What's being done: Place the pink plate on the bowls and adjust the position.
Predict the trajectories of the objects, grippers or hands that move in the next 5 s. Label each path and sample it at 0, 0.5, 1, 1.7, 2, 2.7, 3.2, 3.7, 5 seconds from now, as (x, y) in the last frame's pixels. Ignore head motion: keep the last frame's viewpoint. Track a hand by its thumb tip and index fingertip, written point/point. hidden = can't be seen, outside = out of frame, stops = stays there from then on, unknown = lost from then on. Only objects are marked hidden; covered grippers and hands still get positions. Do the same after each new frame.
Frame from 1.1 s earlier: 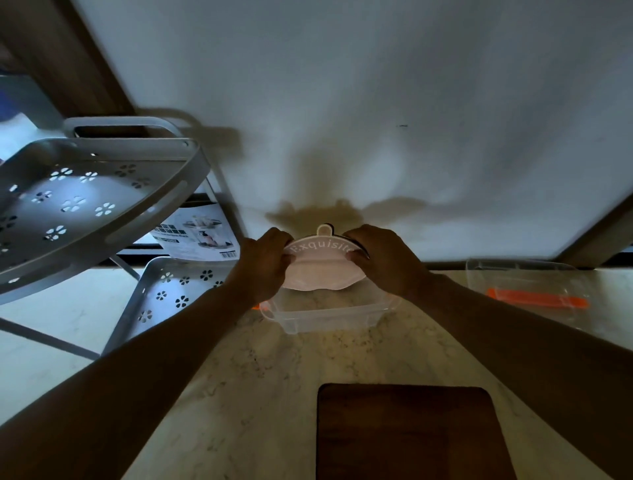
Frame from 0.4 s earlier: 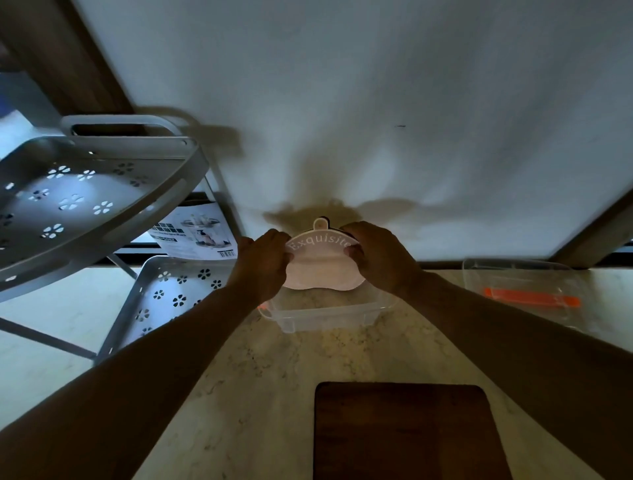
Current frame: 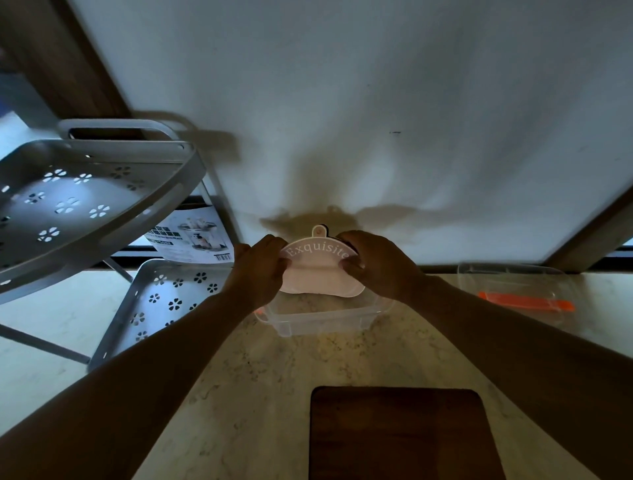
pink round plate marked 'Exquisite': (318, 267) (321, 265) (320, 268) (318, 262) (317, 266) (323, 258) stops
left hand: (283, 258)/(284, 253) (292, 259)/(287, 249) (291, 255)/(291, 252) (290, 250)/(289, 246) (289, 253)/(287, 244) (291, 242)/(292, 230) (295, 241)/(294, 230) (295, 239)/(292, 229) (296, 239)/(293, 224)
right hand: (341, 260)/(338, 242) (342, 255)/(340, 241) (341, 248)/(341, 240) (341, 246)/(341, 240) (342, 248)/(340, 238) (351, 241)/(351, 232) (354, 242)/(360, 227) stops

